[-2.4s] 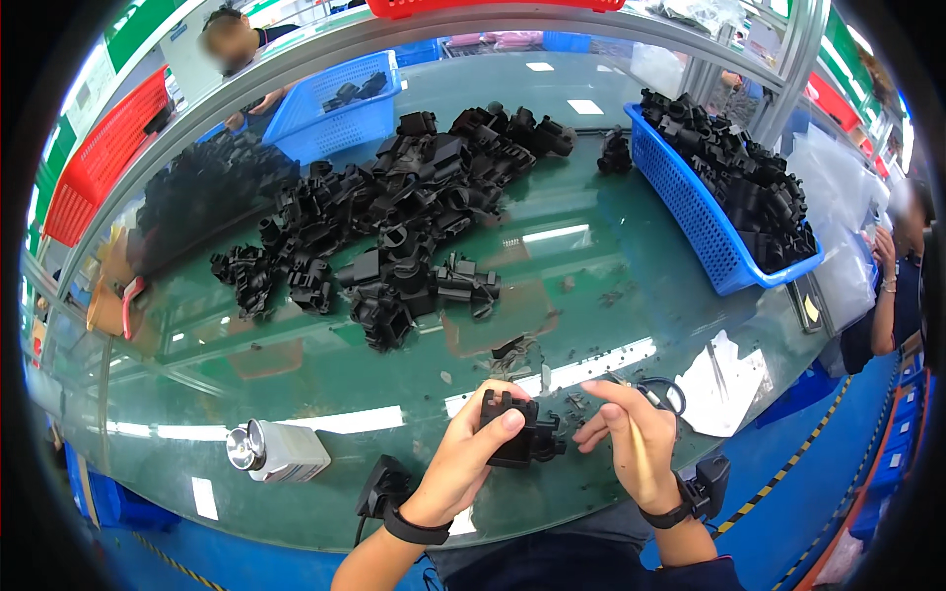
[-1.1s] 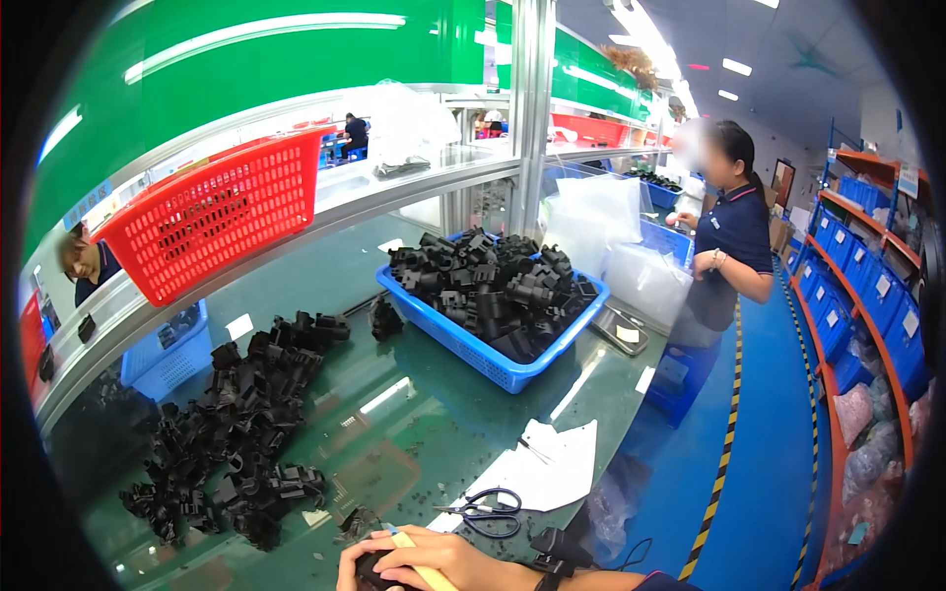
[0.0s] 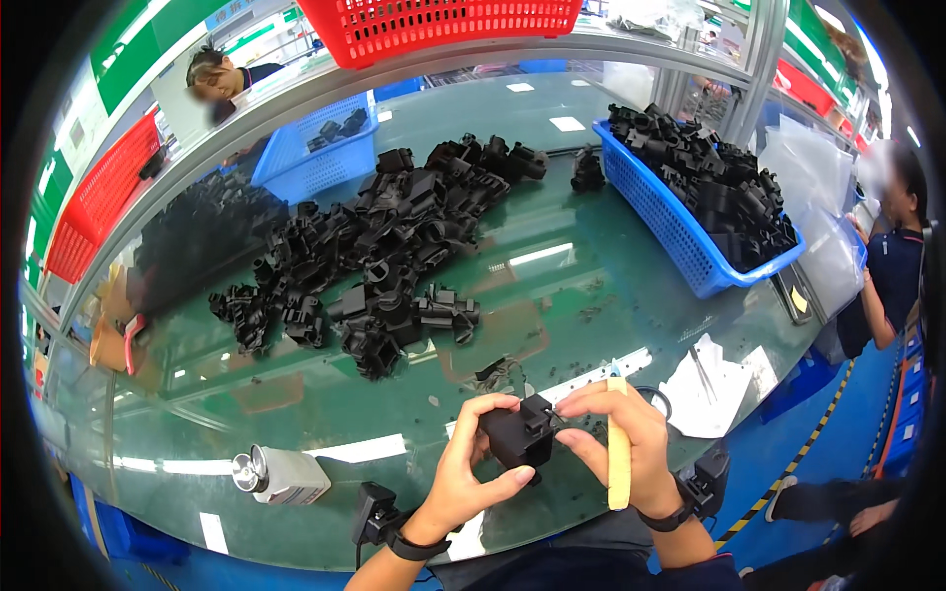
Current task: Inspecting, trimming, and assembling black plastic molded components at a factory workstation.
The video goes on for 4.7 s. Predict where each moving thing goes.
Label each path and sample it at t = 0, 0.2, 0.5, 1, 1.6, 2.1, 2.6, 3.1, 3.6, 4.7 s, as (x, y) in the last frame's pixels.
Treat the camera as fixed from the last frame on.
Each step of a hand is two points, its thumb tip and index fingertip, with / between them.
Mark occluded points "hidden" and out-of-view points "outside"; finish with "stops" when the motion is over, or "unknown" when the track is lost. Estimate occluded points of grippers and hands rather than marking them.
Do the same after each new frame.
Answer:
yellow-handled trimming knife: (618, 440) (604, 446) (607, 448) (639, 431) (626, 443) (602, 471) (641, 437) (622, 441) (622, 449) (622, 450)
black molded plastic housing: (519, 433) (518, 431) (521, 433) (527, 439) (528, 441) (527, 441) (529, 439) (535, 444) stops
left hand: (533, 473)/(511, 400) (536, 475)/(509, 398) (538, 479)/(511, 400) (539, 485)/(519, 407) (541, 486)/(521, 408) (542, 487)/(521, 408) (548, 484)/(500, 398) (552, 478)/(528, 418) (522, 475)/(539, 435) (523, 468)/(549, 451)
right hand: (558, 438)/(569, 410) (549, 446)/(562, 423) (553, 445)/(565, 427) (606, 412)/(600, 412) (570, 435)/(585, 420) (561, 470)/(550, 453) (592, 424)/(601, 415) (565, 432)/(561, 398) (573, 431)/(575, 416) (568, 441)/(571, 428)

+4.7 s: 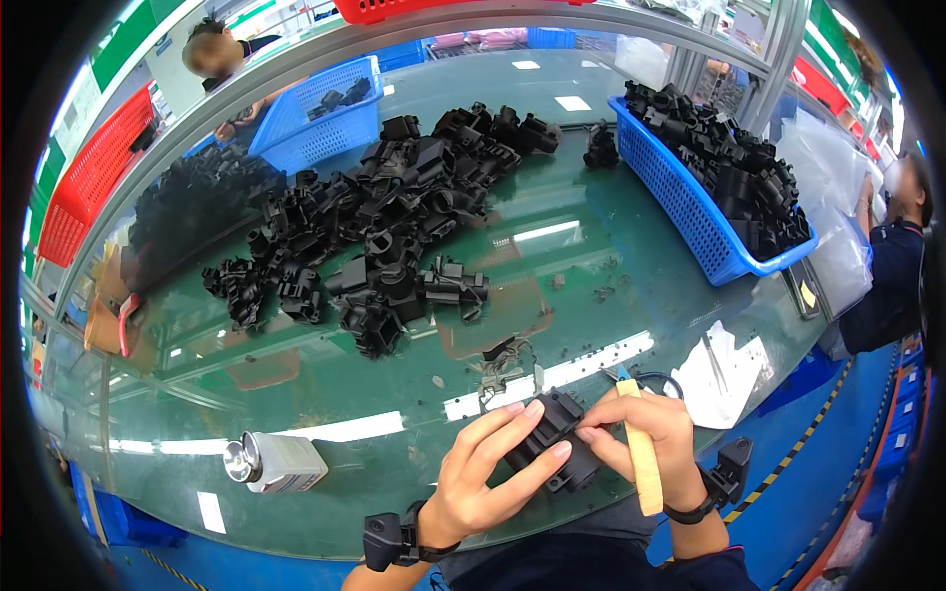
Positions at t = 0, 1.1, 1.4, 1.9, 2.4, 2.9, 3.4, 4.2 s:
yellow-handled trimming knife: (640, 443) (642, 439) (619, 439) (617, 441) (633, 453) (619, 466) (628, 479) (604, 466)
black molded plastic housing: (551, 442) (525, 418) (519, 420) (519, 460) (536, 454) (533, 470) (537, 479) (526, 465)
left hand: (534, 459)/(566, 444) (497, 446)/(498, 388) (493, 435)/(497, 384) (484, 404)/(553, 422) (533, 520)/(517, 406) (521, 530)/(524, 416) (525, 540)/(536, 433) (494, 472)/(508, 410)
right hand: (583, 433)/(588, 418) (584, 435)/(585, 374) (560, 463)/(572, 385) (556, 464)/(545, 410) (560, 483)/(577, 407) (547, 499)/(567, 437) (552, 505)/(572, 455) (539, 513)/(552, 435)

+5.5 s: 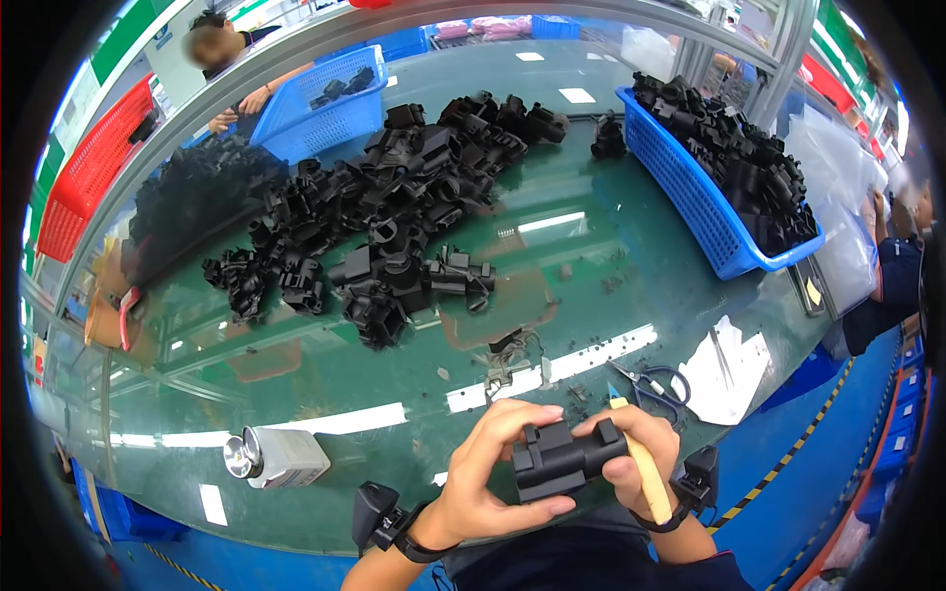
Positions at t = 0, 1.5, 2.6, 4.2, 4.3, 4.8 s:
yellow-handled trimming knife: (640, 458) (619, 456) (668, 448) (705, 433) (706, 432) (820, 281)
black molded plastic housing: (565, 458) (556, 464) (594, 432) (642, 397) (642, 397) (806, 222)
left hand: (569, 506)/(548, 412) (572, 504)/(555, 437) (559, 501)/(537, 385) unknown
right hand: (588, 474)/(589, 430) (573, 460)/(560, 401) (596, 462)/(633, 399) (661, 417)/(675, 362) (660, 416)/(676, 360) (804, 251)/(831, 234)

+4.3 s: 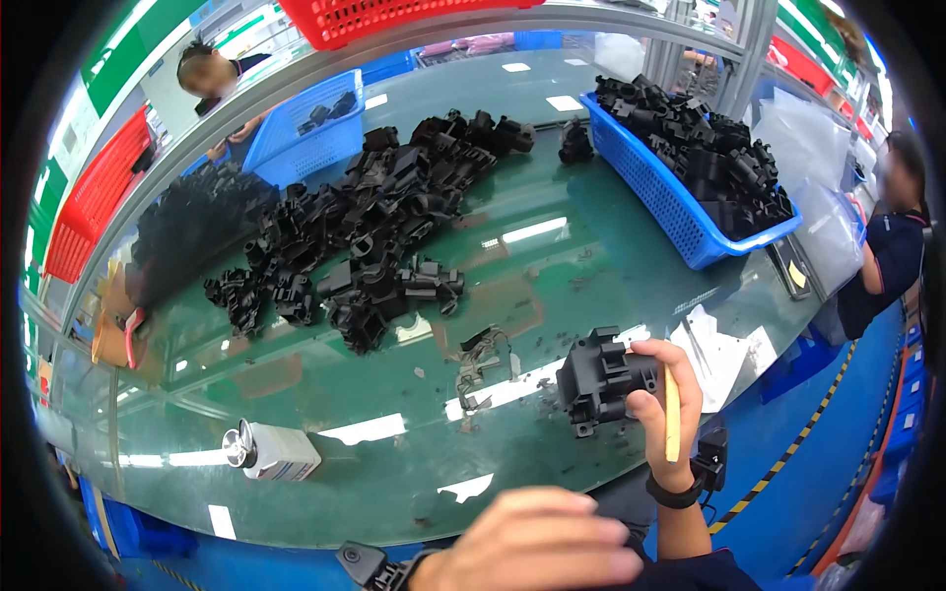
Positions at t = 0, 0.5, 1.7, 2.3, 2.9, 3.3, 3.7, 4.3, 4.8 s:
yellow-handled trimming knife: (673, 414) (795, 261) (724, 127) (472, 297) (543, 334) (541, 317) (647, 227) (600, 301) (563, 330)
black molded plastic housing: (605, 381) (776, 204) hidden hidden hidden hidden hidden hidden hidden
black molded plastic housing: (383, 291) (383, 291) (383, 291) (383, 291) (467, 340) (471, 368) (388, 381) (479, 364) (451, 356)
black molded plastic housing: (432, 284) (432, 284) (432, 284) (432, 284) (498, 331) (505, 326) (616, 232) (524, 265) (524, 265)
left hand: outside (509, 368)/(507, 362) (474, 355)/(472, 353) (519, 359)/(521, 358) (482, 340)/(452, 306) (432, 352)/(475, 326) (345, 355)/(401, 334) (462, 357)/(463, 324) (479, 364)/(436, 330)
right hand: (623, 399)/(638, 346) (777, 233)/(802, 212) (710, 107)/(723, 114) (456, 307)/(458, 254) (498, 335)/(498, 317) (507, 323)/(483, 305) (607, 225)/(609, 214) (579, 272)/(519, 298) (515, 337)/(517, 315)

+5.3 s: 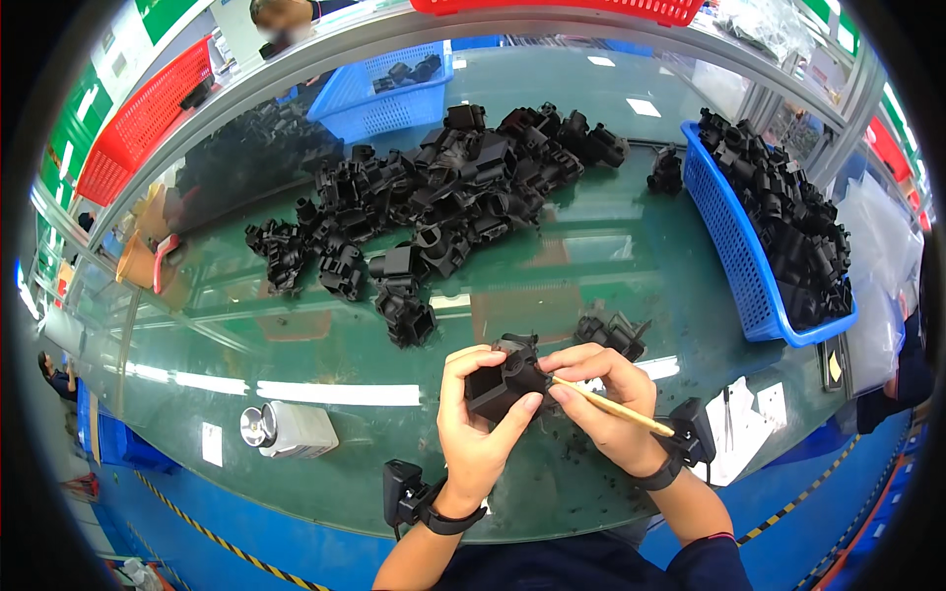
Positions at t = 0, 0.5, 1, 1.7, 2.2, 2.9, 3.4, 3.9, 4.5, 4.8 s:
yellow-handled trimming knife: (609, 405) (671, 365) (645, 371) (605, 394) (625, 382) (614, 400) (607, 404) (643, 388) (622, 399) (621, 400)
black molded plastic housing: (507, 383) (520, 394) (506, 384) (529, 390) (562, 386) (537, 397) (535, 404) (532, 392) stops
left hand: (537, 397)/(500, 357) (541, 403)/(496, 362) (491, 376)/(497, 347) (479, 356)/(548, 357) (580, 437)/(549, 346) (544, 412)/(519, 359) (536, 406)/(531, 375) (525, 394)/(524, 360) (525, 395)/(514, 357) (531, 399)/(515, 360)
right hand: (554, 391)/(567, 377) (633, 317)/(645, 316) (591, 353)/(600, 339) (545, 400)/(553, 347) (563, 372)/(581, 332) (558, 385)/(554, 374) (564, 393)/(563, 382) (603, 364)/(575, 350) (562, 384)/(568, 372) (559, 384)/(568, 373)

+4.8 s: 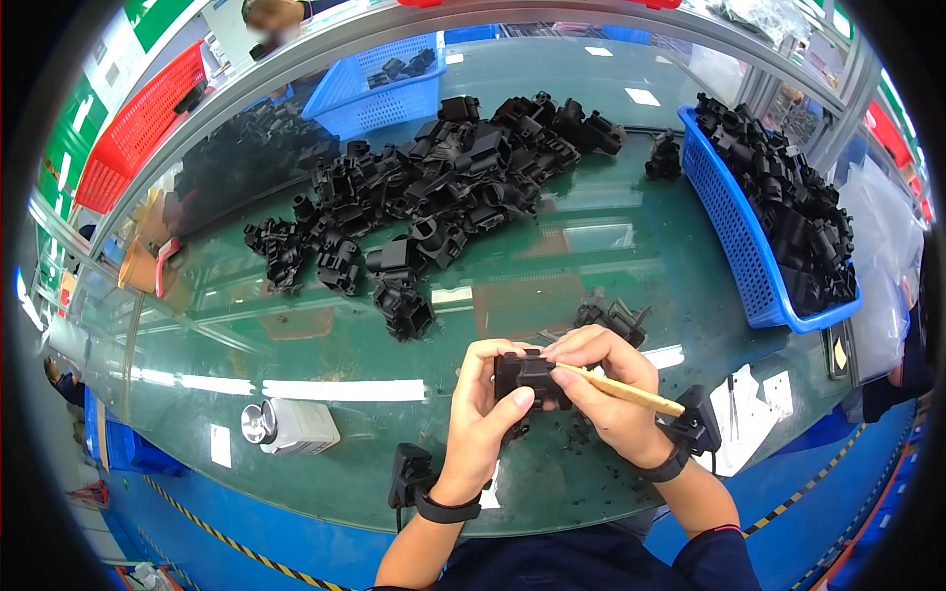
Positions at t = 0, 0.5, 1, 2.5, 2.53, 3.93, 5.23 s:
yellow-handled trimming knife: (621, 389) (704, 352) (686, 344) (614, 400) (611, 401) (632, 381) (638, 380)
black molded plastic housing: (529, 380) (519, 387) (490, 379) (511, 402) (511, 403) (523, 416) (517, 414)
left hand: (528, 388)/(512, 349) (545, 392)/(518, 339) (511, 379)/(486, 335) (508, 385)/(531, 363) (509, 385)/(532, 365) (519, 380)/(549, 382) (495, 369)/(548, 380)
right hand: (556, 373)/(565, 362) (660, 302)/(672, 295) (642, 329)/(646, 328) (562, 389)/(550, 371) (559, 391)/(549, 372) (578, 358)/(578, 353) (582, 357)/(578, 351)

